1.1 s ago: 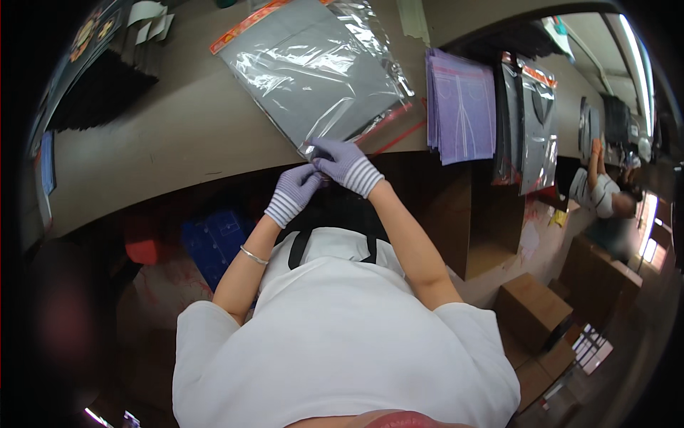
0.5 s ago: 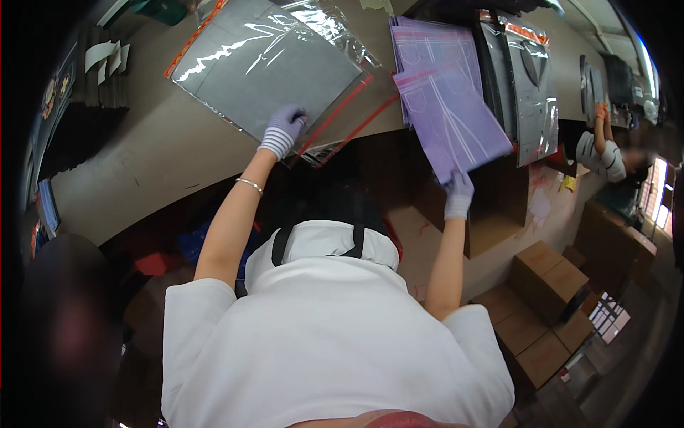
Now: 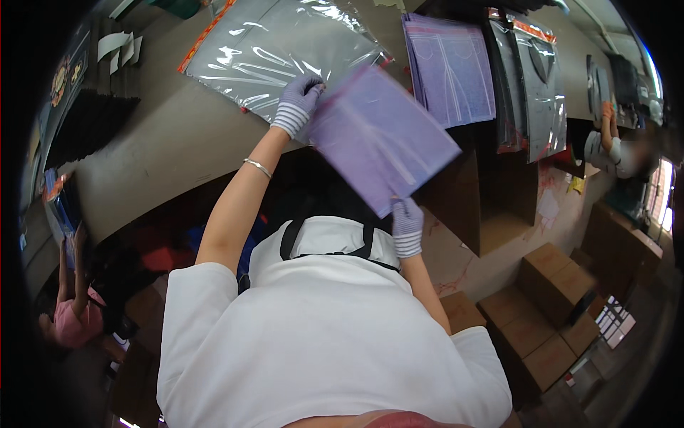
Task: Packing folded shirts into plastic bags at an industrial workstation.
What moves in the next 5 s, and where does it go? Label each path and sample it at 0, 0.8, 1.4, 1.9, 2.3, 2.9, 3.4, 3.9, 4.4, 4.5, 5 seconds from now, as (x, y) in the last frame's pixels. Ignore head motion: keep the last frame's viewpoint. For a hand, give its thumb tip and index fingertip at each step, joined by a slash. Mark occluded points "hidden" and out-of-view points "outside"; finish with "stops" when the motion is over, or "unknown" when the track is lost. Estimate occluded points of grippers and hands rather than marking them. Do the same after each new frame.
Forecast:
gray shirt in clear plastic bag: (280, 62) (274, 82) (262, 94) (256, 92) (252, 79) (374, 76) (558, 97) (521, 86) (524, 92) (524, 91) (559, 106)
purple printed insert sheet: (379, 137) (242, 84) (231, 99) (228, 92) (224, 79) (319, 114) (578, 115) (551, 100) (552, 111) (550, 110) (583, 131)
red adhesive liner strip: (340, 115) (330, 131) (304, 153) (284, 172) (331, 127) hidden hidden hidden hidden hidden hidden
stack of bagged gray shirts: (534, 89) (534, 89) (534, 89) (534, 89) (534, 89) (534, 89) (534, 89) (534, 89) (531, 100) (530, 98) (570, 109)
left hand: (319, 87)/(318, 84) (261, 167)/(272, 171) (246, 173)/(254, 174) (221, 162)/(240, 144) (204, 152)/(218, 135) (191, 90)/(173, 68) (535, 60)/(529, 56) (514, 84)/(484, 75) (515, 77)/(477, 64) (512, 72)/(473, 64) (555, 90)/(534, 65)
right hand: (396, 198)/(395, 193) (294, 166)/(290, 157) (463, 92)/(470, 91) (296, 168)/(287, 167) (307, 85)/(315, 80) (437, 247)/(440, 239) (558, 163)/(558, 160) (552, 89)/(545, 87) (550, 118)/(538, 113) (548, 122)/(536, 117) (567, 153)/(566, 138)

